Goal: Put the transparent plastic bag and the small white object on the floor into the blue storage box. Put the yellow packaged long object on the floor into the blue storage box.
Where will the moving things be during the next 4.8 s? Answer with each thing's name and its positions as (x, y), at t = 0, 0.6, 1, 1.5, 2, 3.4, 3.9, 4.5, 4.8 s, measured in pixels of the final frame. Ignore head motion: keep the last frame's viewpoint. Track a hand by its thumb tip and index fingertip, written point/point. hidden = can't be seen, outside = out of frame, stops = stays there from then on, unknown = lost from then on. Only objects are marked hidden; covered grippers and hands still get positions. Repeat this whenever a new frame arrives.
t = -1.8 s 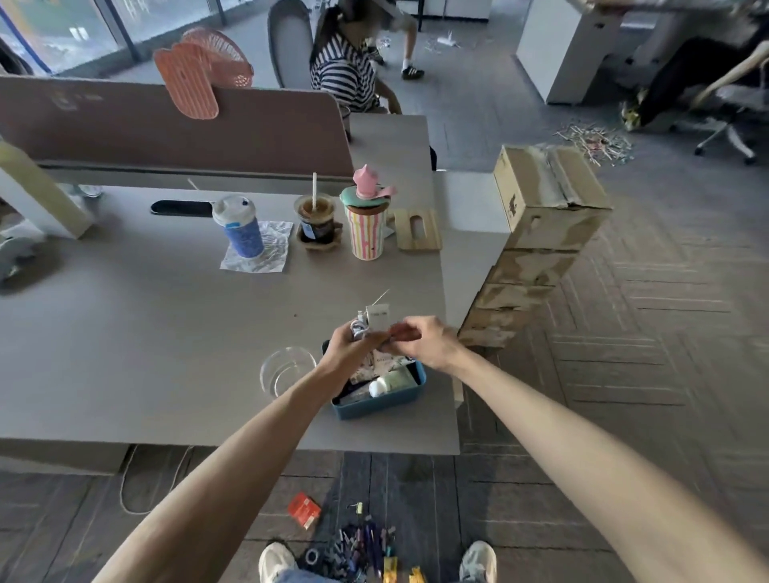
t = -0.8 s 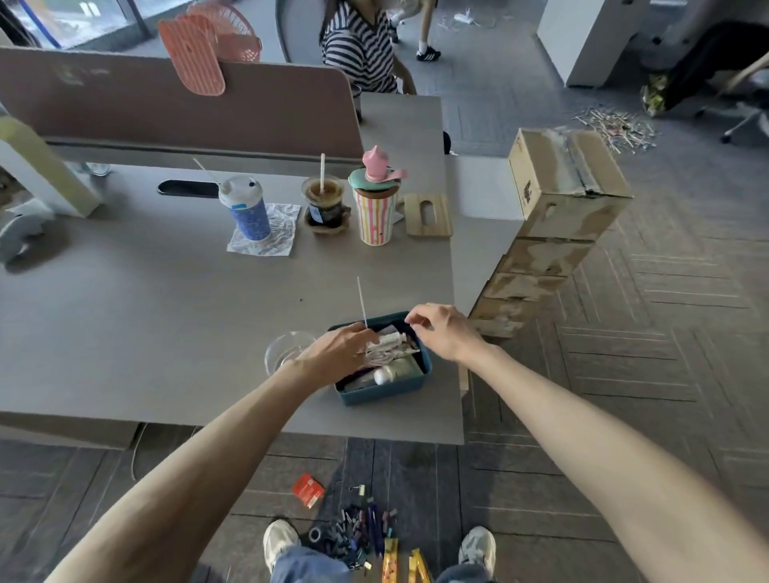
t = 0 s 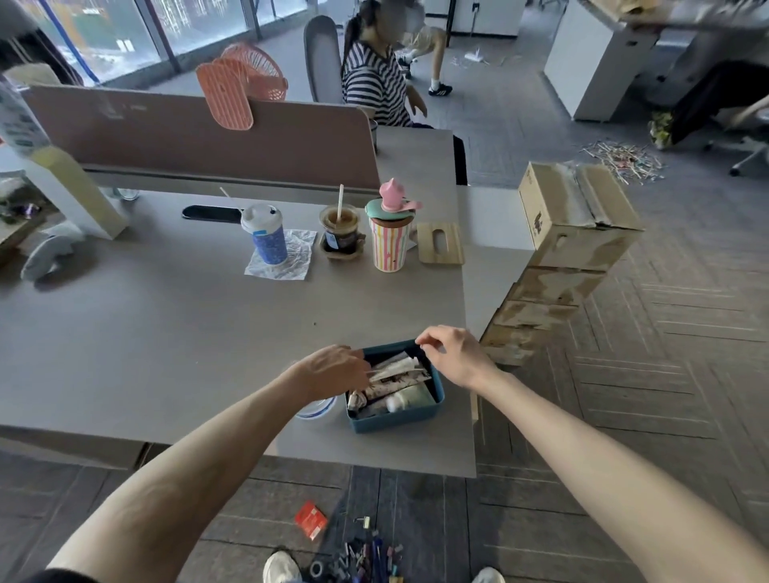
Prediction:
yellow stick packets: outside outside outside outside outside (381, 556) (377, 530) (374, 541) (359, 544)
pair of yellow stick packets: outside outside outside outside outside outside (430, 572) (417, 557) (402, 548)
long dark blue object: (377, 558) (377, 558) (377, 558) (377, 558) (377, 558) (377, 558) (376, 562) outside outside
left hand: (335, 387)/(339, 390) (352, 387)/(362, 383) (348, 439)/(360, 416) outside/(354, 575) outside outside/(381, 579) (386, 553)/(365, 546) (380, 567)/(371, 572) (367, 575)/(359, 578)
right hand: (425, 344)/(417, 343) (435, 355)/(423, 351) (425, 388)/(412, 373) outside/(443, 546) outside outside outside outside outside

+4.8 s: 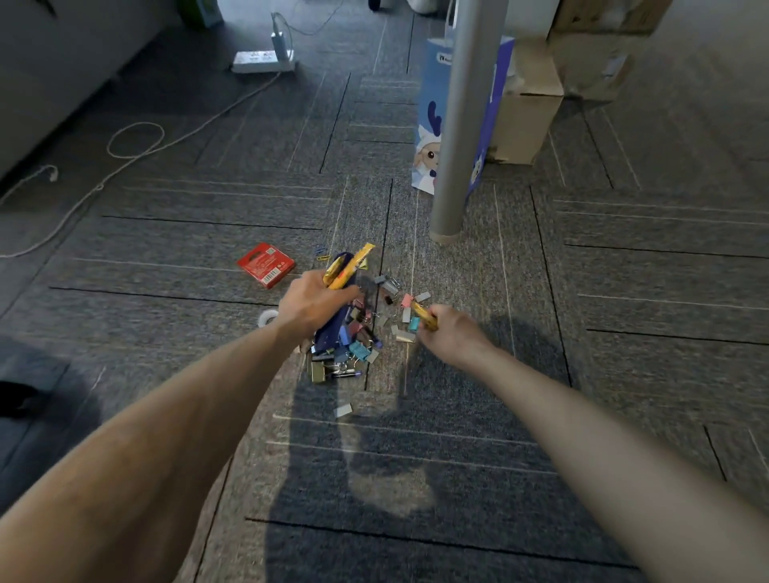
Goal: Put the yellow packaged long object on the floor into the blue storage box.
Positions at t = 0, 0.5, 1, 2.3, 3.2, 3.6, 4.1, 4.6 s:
yellow stick packets: (347, 268) outside hidden hidden hidden hidden hidden hidden
left hand: (359, 290)/(344, 299) outside unknown

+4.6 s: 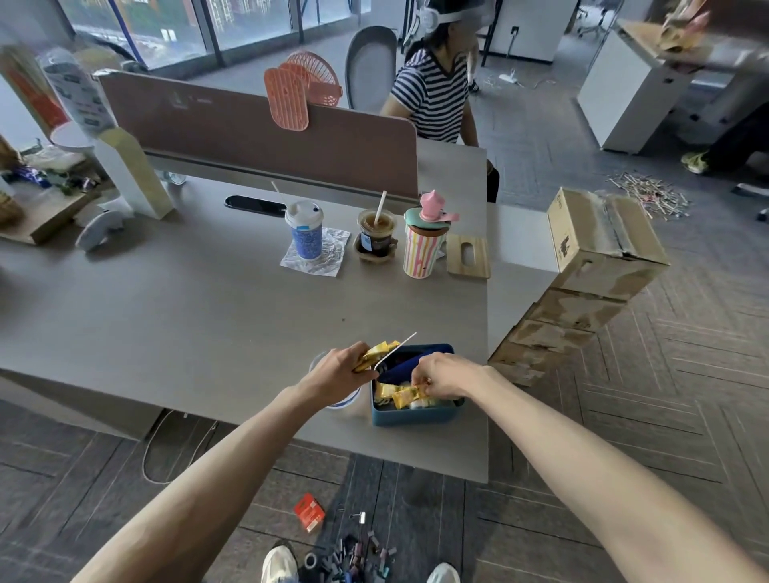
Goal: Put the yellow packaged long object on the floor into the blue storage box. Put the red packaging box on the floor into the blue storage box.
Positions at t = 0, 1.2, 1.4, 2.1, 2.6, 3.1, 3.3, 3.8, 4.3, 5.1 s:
yellow stick packets: (376, 355) (416, 355) (441, 366) (440, 376) (421, 376) (435, 374) (430, 374) (427, 373) (412, 380) (412, 380)
pair of yellow stick packets: (401, 394) (435, 383) (435, 383) (441, 392) (416, 398) (433, 391) (428, 395) (425, 396) (415, 396) (415, 396)
left hand: (374, 371)/(364, 363) (403, 369)/(408, 358) (423, 373)/(436, 352) (426, 395)/(430, 368) (403, 402)/(407, 378) (433, 407)/(408, 387) (416, 402)/(413, 384) (402, 397)/(411, 391) (373, 413)/(378, 392) outside
right hand: (427, 387)/(416, 390) (461, 363)/(451, 358) (479, 364)/(471, 358) (459, 389)/(453, 384) (436, 393)/(433, 377) (452, 394)/(451, 386) (450, 394)/(452, 387) (445, 392)/(442, 385) (458, 390)/(443, 383) outside

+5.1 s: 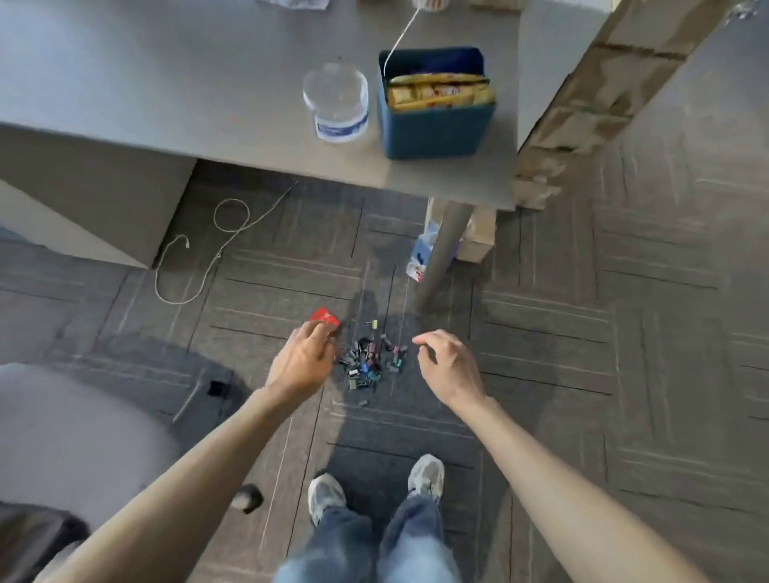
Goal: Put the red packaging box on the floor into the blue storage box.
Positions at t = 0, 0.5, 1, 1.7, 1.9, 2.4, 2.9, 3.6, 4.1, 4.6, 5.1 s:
red packaging box: (326, 319) (326, 319) (326, 319) (329, 323) (330, 320) (355, 341) (367, 330) (332, 354) (333, 352) (329, 356) (329, 358)
left hand: (327, 343)/(332, 326) (328, 366)/(337, 353) (335, 364)/(335, 353) (338, 328)/(316, 309) (340, 336)/(321, 322) (357, 354)/(352, 332) (368, 335)/(363, 329) (339, 360)/(338, 356) (338, 361)/(339, 355) (334, 363)/(335, 358) (334, 366)/(336, 361)
right hand: (424, 346)/(414, 342) (379, 354)/(374, 355) (376, 349)/(367, 343) (375, 346)/(374, 336) (378, 341)/(377, 333) (362, 344)/(364, 346) (375, 342)/(374, 337) (371, 364)/(375, 361) (380, 369)/(376, 362) (370, 361)/(368, 368) (374, 380)/(369, 366)

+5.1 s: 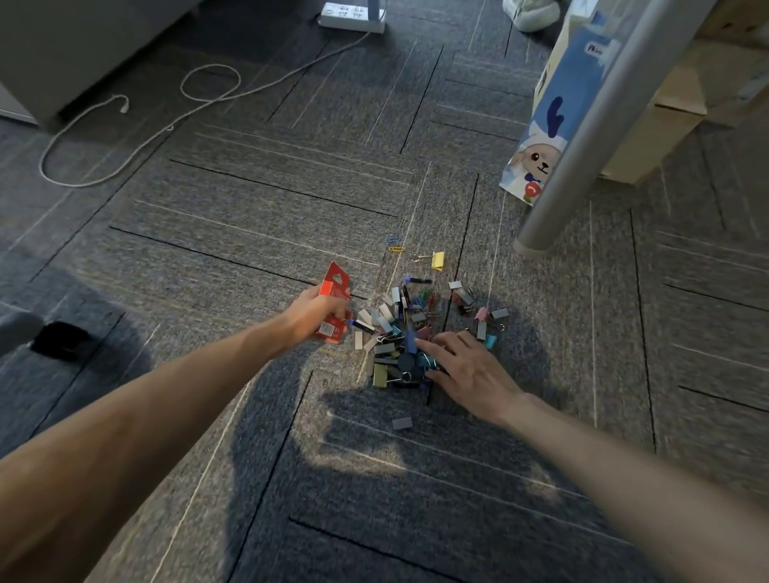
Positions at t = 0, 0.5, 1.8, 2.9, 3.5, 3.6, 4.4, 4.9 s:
red packaging box: (333, 303) (352, 295) (332, 306) hidden hidden hidden hidden hidden
handful of colorful binder clips: (424, 355) (467, 337) (411, 344) hidden hidden hidden hidden hidden
left hand: (343, 317)/(348, 309) (361, 306)/(369, 299) (341, 325)/(350, 313) unknown
right hand: (431, 371)/(422, 336) (474, 334)/(447, 319) (402, 353)/(418, 339) unknown

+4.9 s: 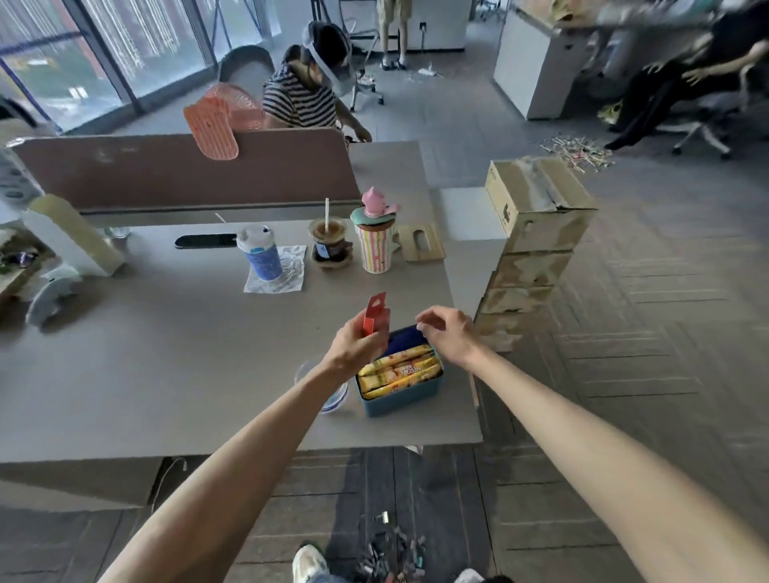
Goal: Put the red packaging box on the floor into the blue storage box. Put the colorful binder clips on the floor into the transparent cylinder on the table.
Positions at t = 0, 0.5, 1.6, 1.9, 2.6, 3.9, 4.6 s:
red packaging box: (375, 316) (422, 347) (410, 355) (411, 358) (407, 354) (422, 392) hidden
left hand: (391, 329)/(388, 334) (412, 372)/(415, 340) (406, 368)/(395, 342) (404, 367)/(397, 344) (383, 342)/(373, 332) (356, 582)/(349, 579) outside
right hand: (421, 326)/(416, 322) (414, 337)/(416, 333) (415, 349)/(418, 337) (417, 352)/(419, 339) (414, 341)/(415, 332) (446, 536)/(436, 521) outside

